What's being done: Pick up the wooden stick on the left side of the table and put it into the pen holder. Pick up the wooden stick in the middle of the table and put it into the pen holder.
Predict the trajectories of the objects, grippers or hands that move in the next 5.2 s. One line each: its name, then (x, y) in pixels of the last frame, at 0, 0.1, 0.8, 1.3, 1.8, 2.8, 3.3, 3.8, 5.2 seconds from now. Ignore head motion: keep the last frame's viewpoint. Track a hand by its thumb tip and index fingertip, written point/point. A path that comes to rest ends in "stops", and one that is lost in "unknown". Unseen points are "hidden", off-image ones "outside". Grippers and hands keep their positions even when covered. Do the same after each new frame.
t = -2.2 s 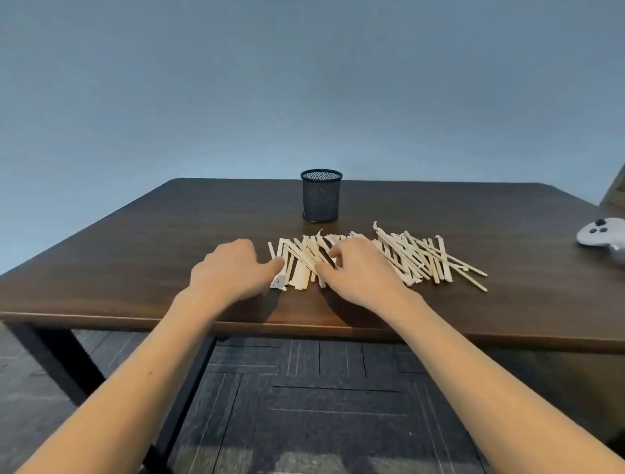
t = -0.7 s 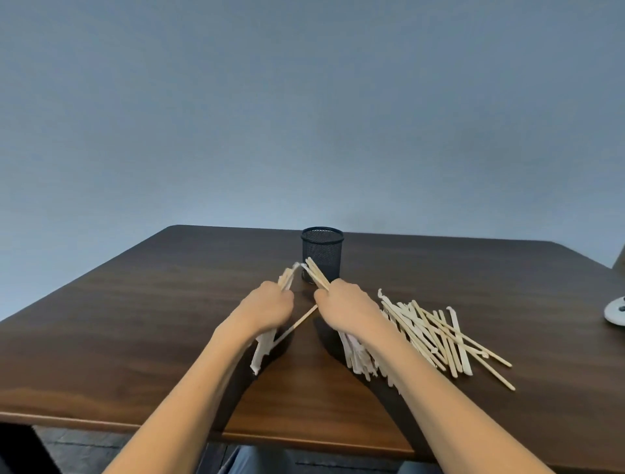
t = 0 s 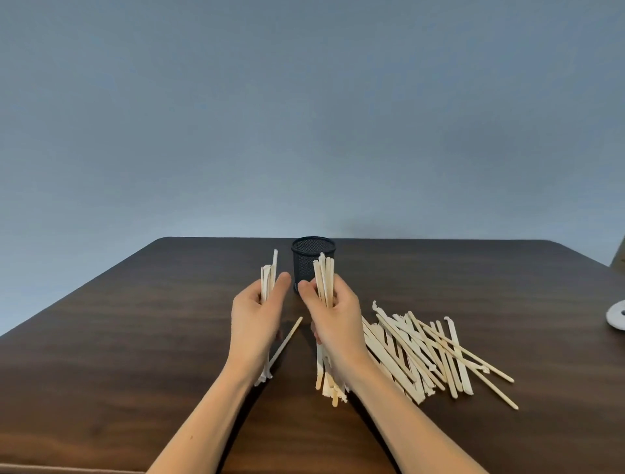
bunch of wooden sticks: (268, 308) (272, 307) (291, 203) (299, 222) hidden hidden hidden hidden hidden
bunch of wooden sticks: (325, 303) (326, 302) (335, 207) (330, 227) hidden hidden hidden hidden hidden
bunch of wooden sticks: hidden hidden hidden hidden hidden (292, 348) (281, 350) (286, 320) (298, 202)
bunch of wooden sticks: hidden hidden hidden hidden hidden (377, 356) (367, 353) (354, 337) (331, 212)
left hand: (285, 274)/(272, 310) (292, 275)/(288, 309) (295, 165)/(292, 193) (299, 188)/(304, 216) (283, 217)/(269, 217) (309, 343)/(286, 347) (282, 342)/(280, 333) (288, 325)/(274, 321) (300, 168)/(296, 205)
right hand: (302, 280)/(309, 296) (303, 278)/(308, 295) (341, 173)/(327, 201) (327, 200)/(328, 227) (324, 242)/(351, 228) (320, 336)/(342, 325) (333, 347)/(343, 334) (333, 313)/(341, 326) (328, 186)/(325, 209)

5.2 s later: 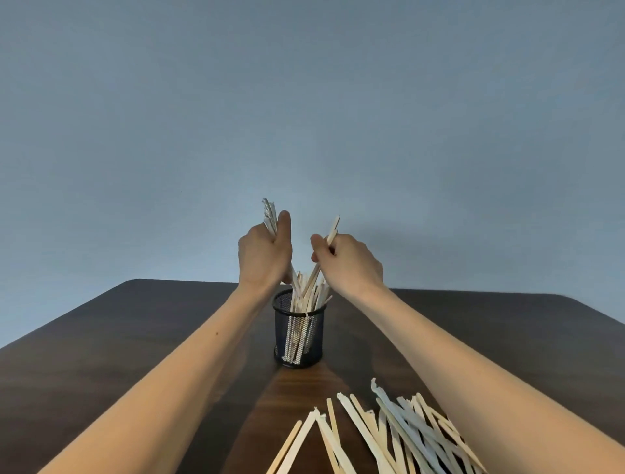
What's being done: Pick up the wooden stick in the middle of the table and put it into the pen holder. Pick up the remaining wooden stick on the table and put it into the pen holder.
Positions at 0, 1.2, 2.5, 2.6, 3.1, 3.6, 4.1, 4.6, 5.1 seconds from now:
bunch of wooden sticks: hidden hidden (305, 462) (307, 459) (299, 424) (276, 429) (267, 395) (287, 344) (269, 248)
bunch of wooden sticks: hidden hidden (384, 463) (385, 462) (380, 427) (387, 381) (364, 370) (349, 336) (327, 245)
left hand: (285, 210)/(279, 253) (262, 247)/(252, 266) (336, 431)/(310, 423) (332, 427)/(315, 424) (308, 415)/(307, 400) (306, 397)/(293, 386) (286, 314)/(285, 358) (292, 277)/(297, 326) (258, 210)/(263, 238)
right hand: (318, 231)/(314, 258) (353, 258)/(352, 275) (359, 433)/(361, 402) (355, 429)/(355, 402) (361, 415)/(354, 394) (366, 353)/(369, 354) (343, 323)/(331, 333) (348, 293)/(331, 333) (330, 216)/(317, 243)

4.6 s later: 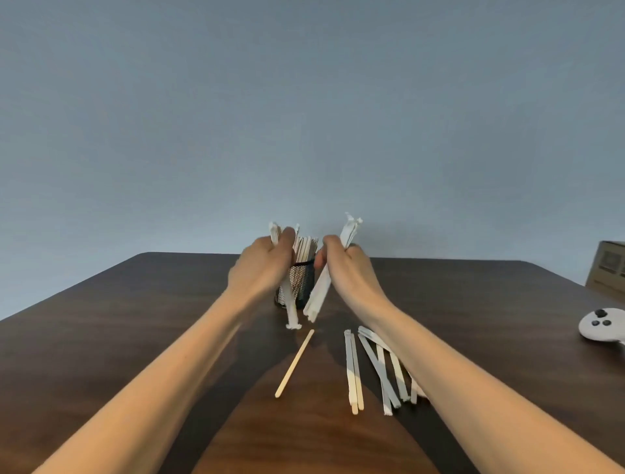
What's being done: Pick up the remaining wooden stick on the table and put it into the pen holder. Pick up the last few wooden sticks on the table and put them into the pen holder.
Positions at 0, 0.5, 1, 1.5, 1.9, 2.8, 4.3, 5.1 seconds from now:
bunch of wooden sticks: (284, 276) (269, 210) hidden hidden hidden hidden hidden hidden
bunch of wooden sticks: (331, 268) (316, 208) hidden hidden hidden hidden hidden hidden
bunch of wooden sticks: hidden hidden hidden hidden hidden (322, 345) (300, 293) (272, 210)
bunch of wooden sticks: hidden hidden hidden (406, 362) (414, 365) (391, 354) (371, 286) (309, 207)
left hand: (288, 225)/(292, 264) (260, 179)/(264, 202) (275, 199)/(265, 215) (291, 289)/(282, 307) (365, 353)/(311, 349) (330, 348)/(320, 342) (299, 259)/(308, 295) (276, 193)/(273, 219)
right hand: (330, 236)/(318, 267) (318, 184)/(308, 206) (305, 198)/(322, 228) (349, 272)/(349, 284) (381, 351)/(401, 334) (382, 341)/(380, 341) (370, 255)/(359, 285) (310, 181)/(303, 202)

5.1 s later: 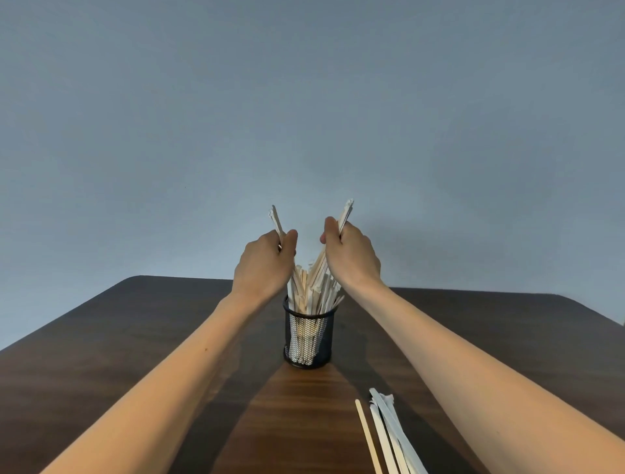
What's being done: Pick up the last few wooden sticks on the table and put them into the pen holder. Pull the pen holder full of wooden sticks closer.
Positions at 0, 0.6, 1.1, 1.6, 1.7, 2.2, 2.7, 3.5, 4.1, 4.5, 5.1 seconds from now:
few wooden sticks: (376, 440) (376, 440) (365, 425) (324, 397) (323, 397) (305, 350) (301, 359) (290, 262) hidden hidden hidden
few paper-wrapped wooden sticks: (397, 435) (397, 435) (390, 425) (411, 422) (411, 417) (401, 369) (388, 367) (319, 257) (345, 280) hidden hidden
left hand: (291, 228)/(286, 260) (286, 278)/(285, 303) outside/(357, 462) (314, 448)/(313, 425) (312, 440)/(309, 416) (311, 380)/(304, 393) (311, 351)/(327, 386) (300, 253)/(302, 275) (272, 324)/(265, 311) (320, 350)/(298, 312) (321, 360)/(302, 323)
right hand: (333, 215)/(323, 238) (364, 282)/(362, 300) (398, 458)/(405, 453) (442, 441)/(429, 417) (440, 444)/(424, 412) (409, 377)/(404, 400) (380, 339)/(368, 377) (308, 233)/(318, 264) (371, 296)/(363, 283) (315, 347)/(322, 308) (316, 355)/(323, 312)

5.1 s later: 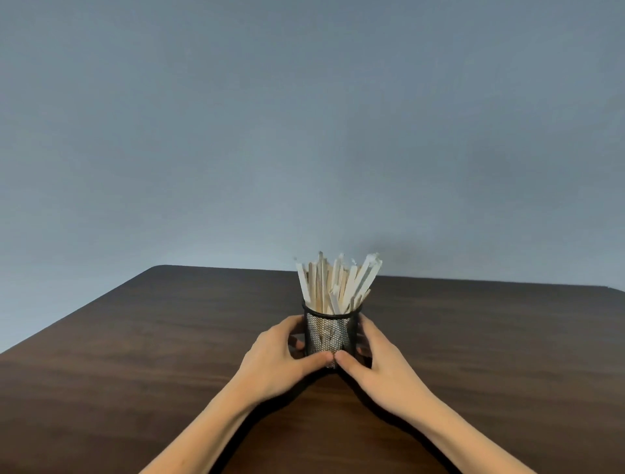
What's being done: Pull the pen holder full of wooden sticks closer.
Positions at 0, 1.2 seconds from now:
black mesh pen holder: (331, 334) (480, 306)
left hand: (337, 353)/(317, 314) (496, 325)/(461, 296)
right hand: (332, 348)/(340, 304) (493, 326)/(490, 302)

